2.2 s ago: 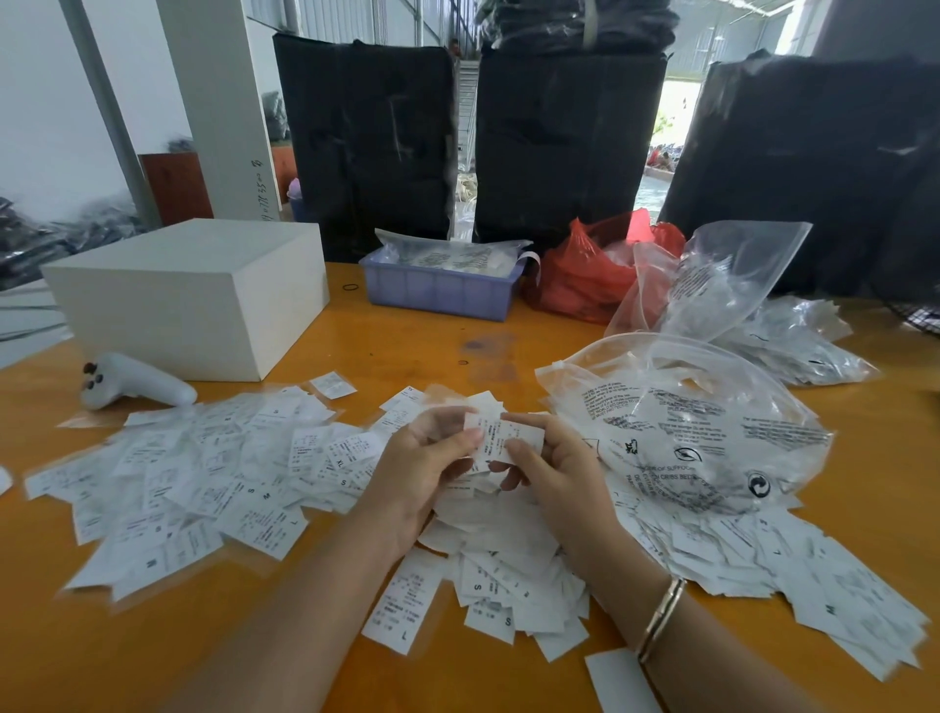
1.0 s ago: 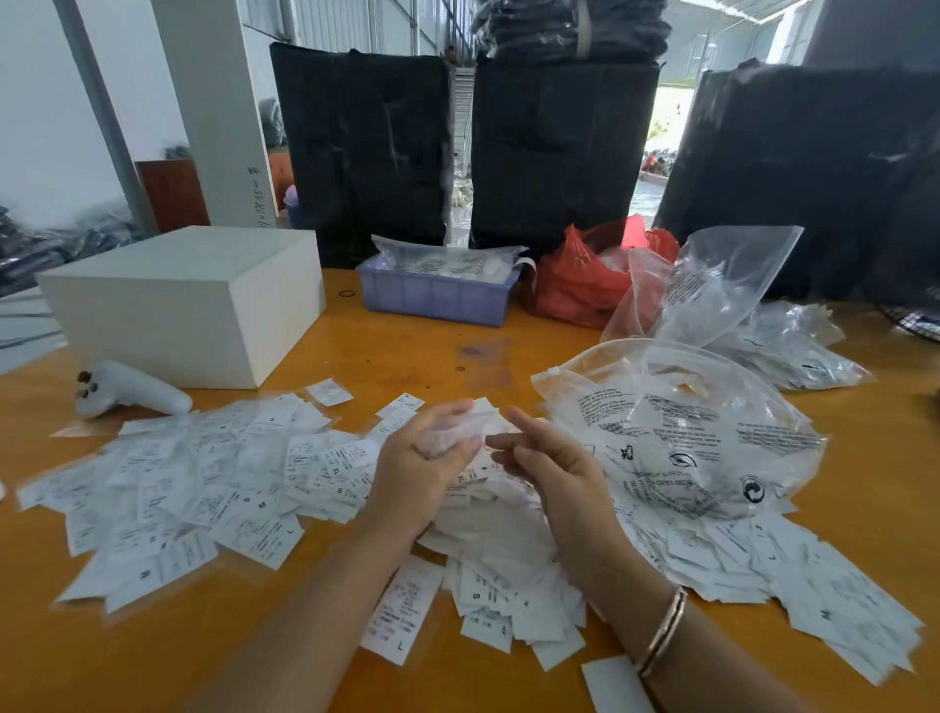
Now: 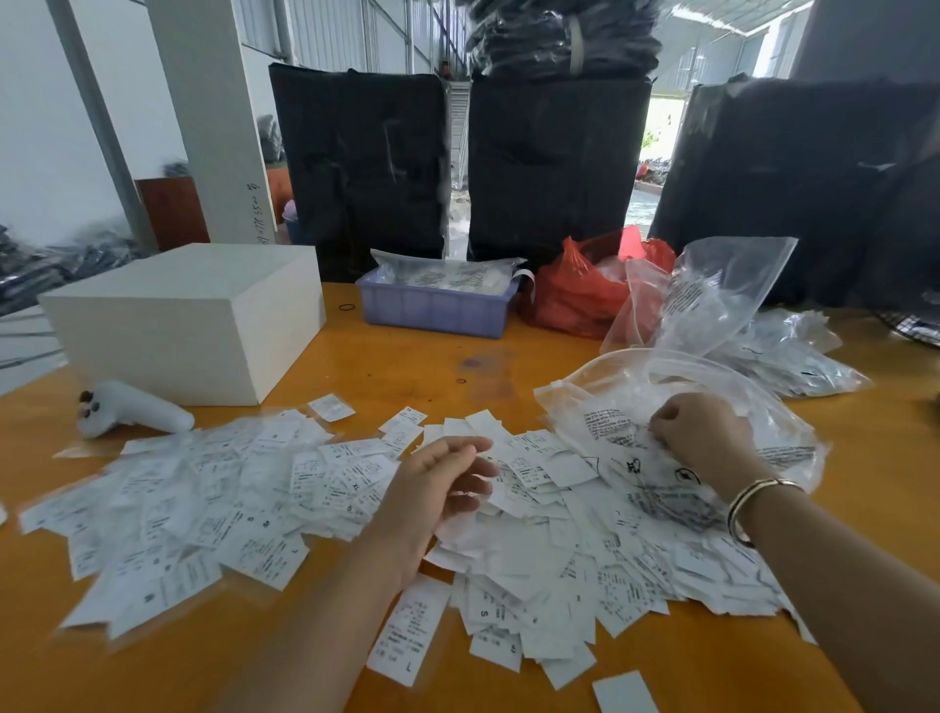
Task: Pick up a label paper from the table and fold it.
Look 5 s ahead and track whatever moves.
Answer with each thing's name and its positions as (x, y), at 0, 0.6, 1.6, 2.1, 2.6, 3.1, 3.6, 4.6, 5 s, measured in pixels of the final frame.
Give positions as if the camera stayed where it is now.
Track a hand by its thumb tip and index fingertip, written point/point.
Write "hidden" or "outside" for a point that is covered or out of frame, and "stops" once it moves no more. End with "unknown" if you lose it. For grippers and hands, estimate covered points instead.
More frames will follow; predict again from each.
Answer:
white printed label paper: hidden hidden hidden (521, 472) (520, 447) (493, 443) (551, 423) (535, 435) (523, 444)
left hand: (466, 451)/(494, 447) (499, 446)/(498, 431) (450, 435)/(460, 433) (443, 452)/(458, 433) (451, 432)/(442, 411) (471, 439)/(472, 425) (476, 439)/(482, 448) (484, 458)/(488, 426) (478, 453)/(482, 420)
right hand: (670, 423)/(665, 438) (518, 431)/(517, 432) (522, 474)/(517, 453) (540, 467)/(533, 460) (535, 456)/(510, 455) (514, 451)/(501, 464) (541, 440)/(545, 401) (537, 435)/(521, 435) (525, 442)/(505, 450)

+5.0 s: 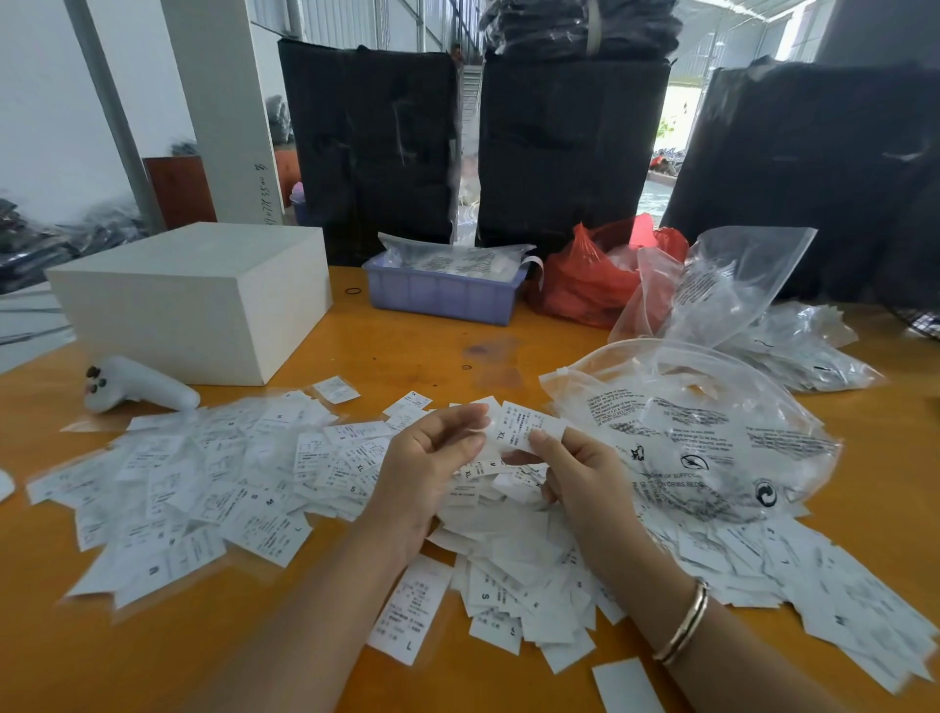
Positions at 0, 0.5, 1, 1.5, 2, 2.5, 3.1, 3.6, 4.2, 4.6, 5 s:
white printed label paper: (529, 429) (536, 424) (512, 447) (537, 430) (537, 423) (544, 417) (527, 430) (517, 448) (539, 426) (530, 430) (523, 432)
left hand: (483, 438)/(488, 404) (481, 433)/(484, 399) (488, 435)/(488, 407) (482, 419)/(487, 414) (480, 417)/(492, 425) (492, 425)/(506, 439) (486, 422)/(499, 429) (498, 441)/(500, 439) (491, 434)/(491, 420) (491, 435)/(493, 416) (492, 425)/(492, 414)
right hand: (530, 428)/(511, 435) (539, 425)/(521, 427) (515, 444)/(501, 461) (537, 424)/(537, 441) (538, 420)/(534, 431) (541, 415)/(538, 419) (525, 430)/(523, 430) (513, 444)/(507, 445) (542, 419)/(533, 420) (536, 424)/(520, 425) (520, 432)/(516, 429)

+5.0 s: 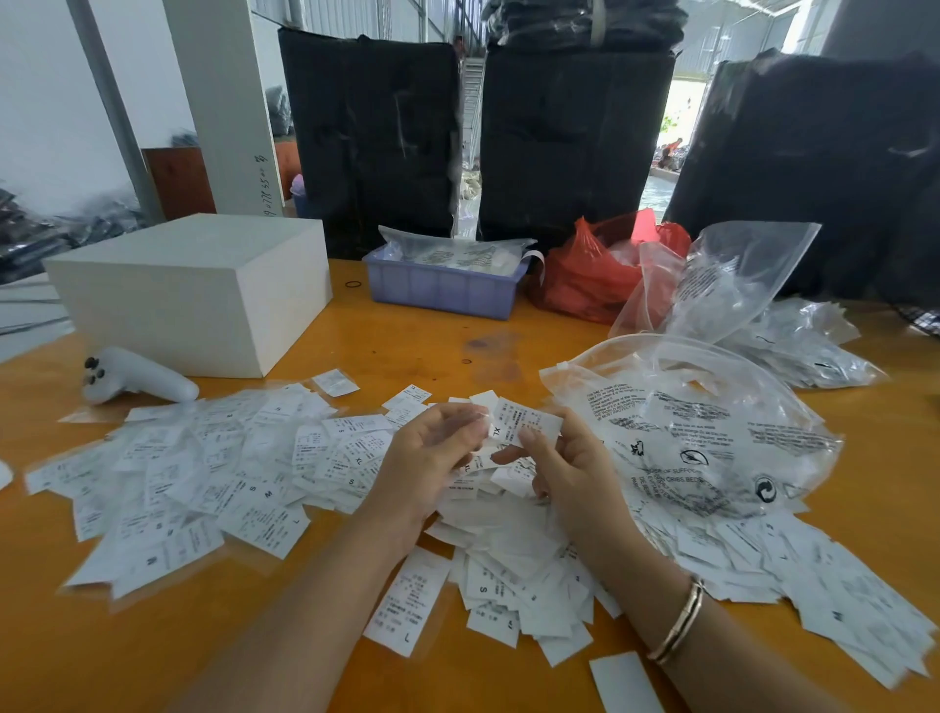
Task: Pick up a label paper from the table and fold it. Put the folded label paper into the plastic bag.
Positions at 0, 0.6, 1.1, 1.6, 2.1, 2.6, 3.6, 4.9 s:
white printed label paper: (523, 426) (515, 436) (542, 414) (526, 425) (512, 442) (486, 439) (510, 444) (493, 447)
left hand: (491, 419)/(492, 407) (479, 415)/(487, 415) (483, 411)/(494, 426) (485, 414)/(496, 435) (492, 429)/(496, 424) (497, 434)/(492, 427) (510, 455)/(512, 458) (466, 420)/(473, 425)
right hand: (519, 426)/(516, 423) (514, 434)/(509, 434) (538, 414)/(533, 409) (523, 423)/(518, 419) (515, 441)/(503, 418) (503, 447)/(502, 448) (515, 435)/(518, 422) (514, 458)/(498, 427)

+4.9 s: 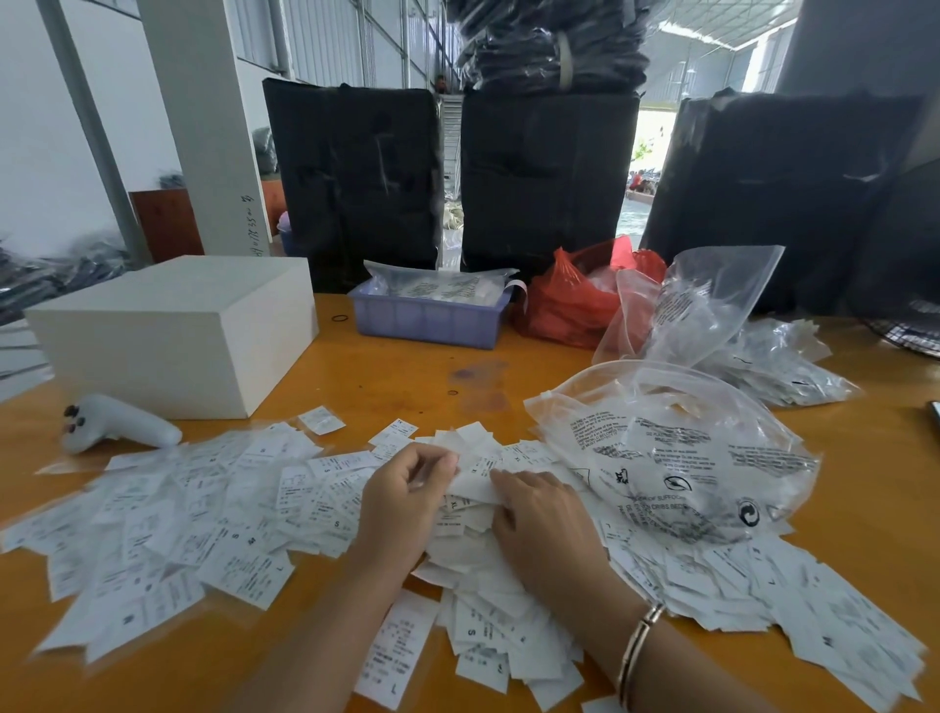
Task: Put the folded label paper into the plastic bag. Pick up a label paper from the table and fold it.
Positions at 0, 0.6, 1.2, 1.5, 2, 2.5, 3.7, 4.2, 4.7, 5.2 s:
white printed label paper: (479, 481) (507, 460) (518, 445) (513, 451) (501, 463) (481, 480) hidden hidden hidden hidden
left hand: (450, 455)/(457, 460) (465, 462)/(467, 450) (469, 463)/(472, 452) (473, 462)/(473, 453) (469, 460)/(469, 454) (488, 480)/(489, 485) (395, 467)/(383, 431) (401, 461)/(397, 438) (479, 465)/(490, 455) (437, 445)/(439, 451)
right hand: (500, 492)/(484, 460) (534, 453)/(523, 450) (531, 452)/(529, 437) (527, 457)/(525, 439) (519, 463)/(512, 450) (498, 476)/(494, 444) (652, 445)/(657, 445) (650, 411)/(660, 440) (503, 432)/(500, 445) (496, 471)/(485, 444)

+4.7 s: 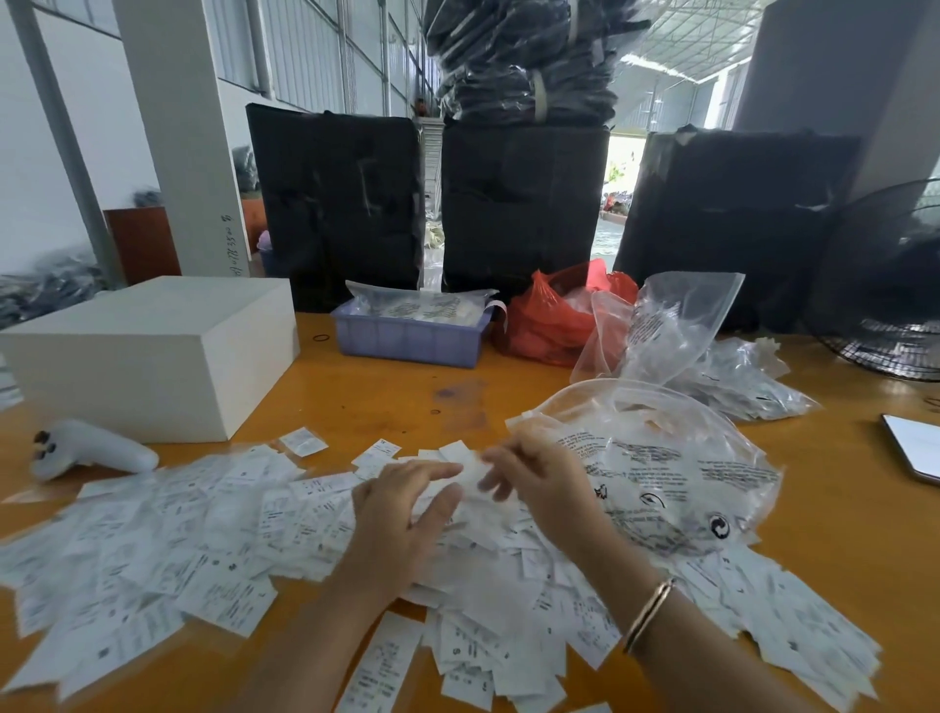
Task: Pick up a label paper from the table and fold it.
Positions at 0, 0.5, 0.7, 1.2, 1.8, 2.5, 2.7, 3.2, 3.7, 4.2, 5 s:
white printed label paper: hidden hidden hidden hidden (497, 453) (486, 463) (483, 472) (498, 457) (507, 453) (472, 474) (500, 453)
left hand: (462, 485)/(472, 474) (420, 466)/(422, 471) (421, 468)/(421, 472) (428, 470)/(426, 461) (437, 467)/(455, 473) (455, 482)/(467, 498) (447, 477)/(458, 492) (455, 491)/(460, 488) (452, 488)/(448, 477) (455, 484)/(446, 477) (445, 473)/(465, 482)
right hand: (484, 451)/(482, 464) (478, 490)/(467, 463) (476, 484)/(468, 482) (472, 492)/(460, 493) (498, 462)/(497, 432) (483, 473)/(488, 445) (480, 479)/(483, 453) (494, 461)/(498, 458) (501, 458)/(509, 455) (472, 477)/(472, 469) (506, 453)/(503, 457)

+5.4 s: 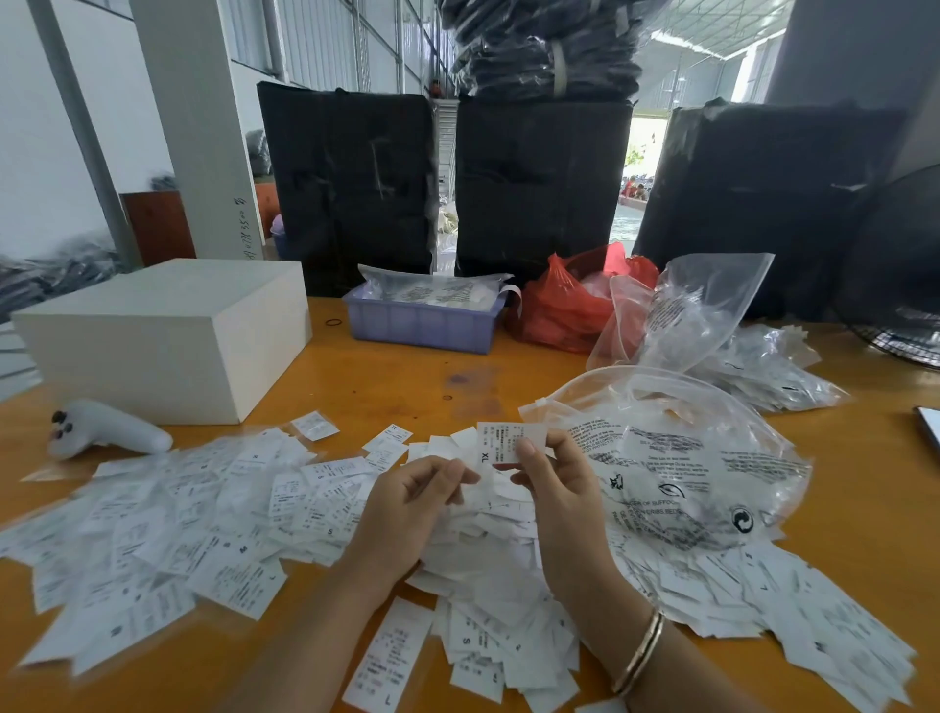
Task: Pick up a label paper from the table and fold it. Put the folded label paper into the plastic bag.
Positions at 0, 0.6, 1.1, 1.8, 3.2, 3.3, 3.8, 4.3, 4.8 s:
white printed label paper: (511, 444) (496, 458) (510, 446) (504, 451) (544, 433) (596, 417) hidden hidden hidden
left hand: (457, 458)/(480, 470) (449, 452)/(460, 460) (461, 463)/(462, 455) (448, 451)/(448, 445) (401, 442)/(394, 440) (395, 448)/(382, 443) (395, 477)/(395, 454) (403, 474)/(411, 460) (407, 472)/(415, 460)
right hand: (517, 444)/(513, 446) (502, 456)/(496, 448) (511, 447)/(509, 442) (506, 451)/(507, 452) (526, 421)/(521, 385) (584, 408)/(570, 385) (650, 444)/(638, 453) (663, 434)/(650, 439) (663, 452)/(657, 459)

